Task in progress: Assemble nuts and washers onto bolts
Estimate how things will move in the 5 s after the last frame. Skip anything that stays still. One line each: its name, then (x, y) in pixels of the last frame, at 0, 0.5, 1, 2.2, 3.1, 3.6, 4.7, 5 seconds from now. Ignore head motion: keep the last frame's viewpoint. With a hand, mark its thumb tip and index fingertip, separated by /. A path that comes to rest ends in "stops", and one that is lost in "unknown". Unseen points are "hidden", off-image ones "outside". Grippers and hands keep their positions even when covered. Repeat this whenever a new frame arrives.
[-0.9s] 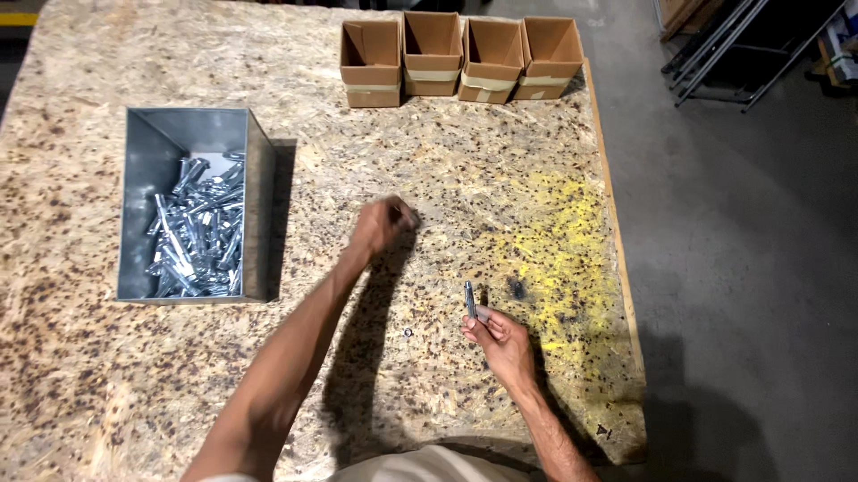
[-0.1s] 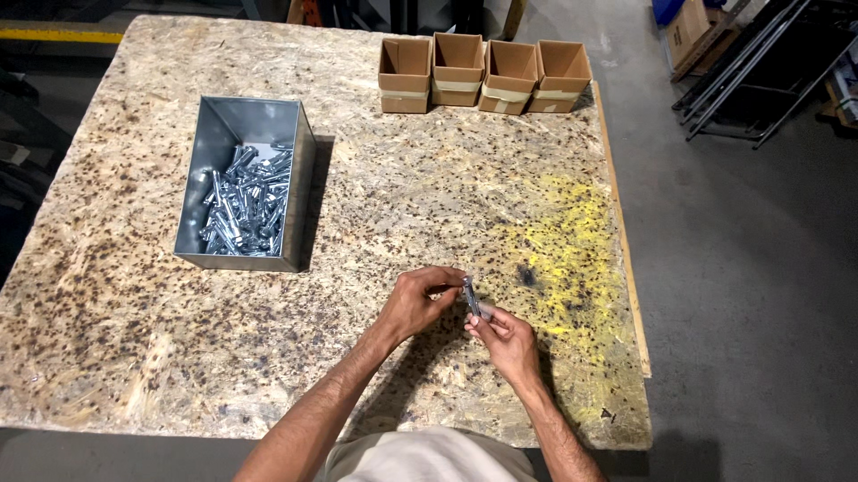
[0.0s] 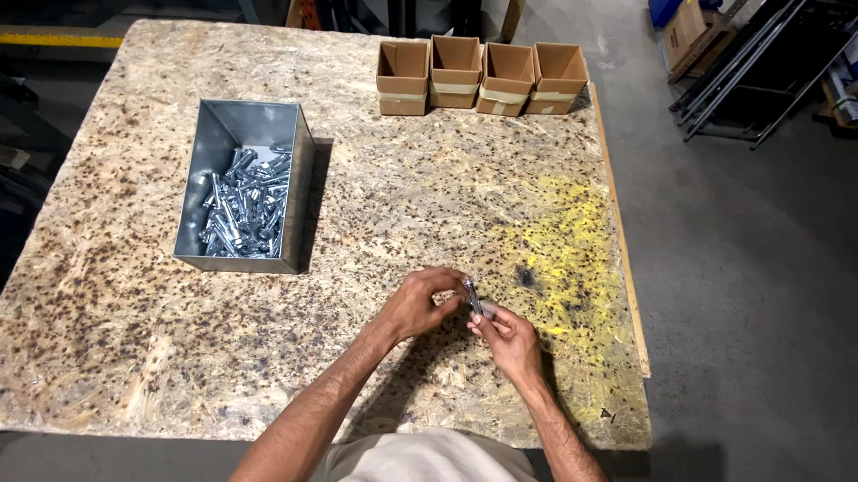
long silver bolt: (473, 297) (478, 295) (483, 296) (477, 306) (474, 303) (474, 305) (453, 304) (455, 301)
round metal washer: (464, 284) (474, 281) (477, 283) (467, 299) (465, 294) (462, 296) (431, 302) (435, 302)
small silver nut: hidden hidden hidden (459, 296) (460, 288) (455, 292) (426, 302) (430, 302)
left hand: (459, 297)/(465, 292) (466, 284)/(470, 265) (419, 316)/(424, 307) (451, 296)/(468, 292) (454, 289)/(457, 284) (453, 296)/(451, 286) (432, 312)/(428, 288) (436, 314)/(430, 290)
right hand: (480, 323)/(480, 305) (485, 312)/(489, 294) (490, 315)/(492, 298) (486, 319)/(485, 298) (484, 319)/(484, 297) (482, 318)/(479, 300) (472, 316)/(475, 298) (479, 305)/(479, 295)

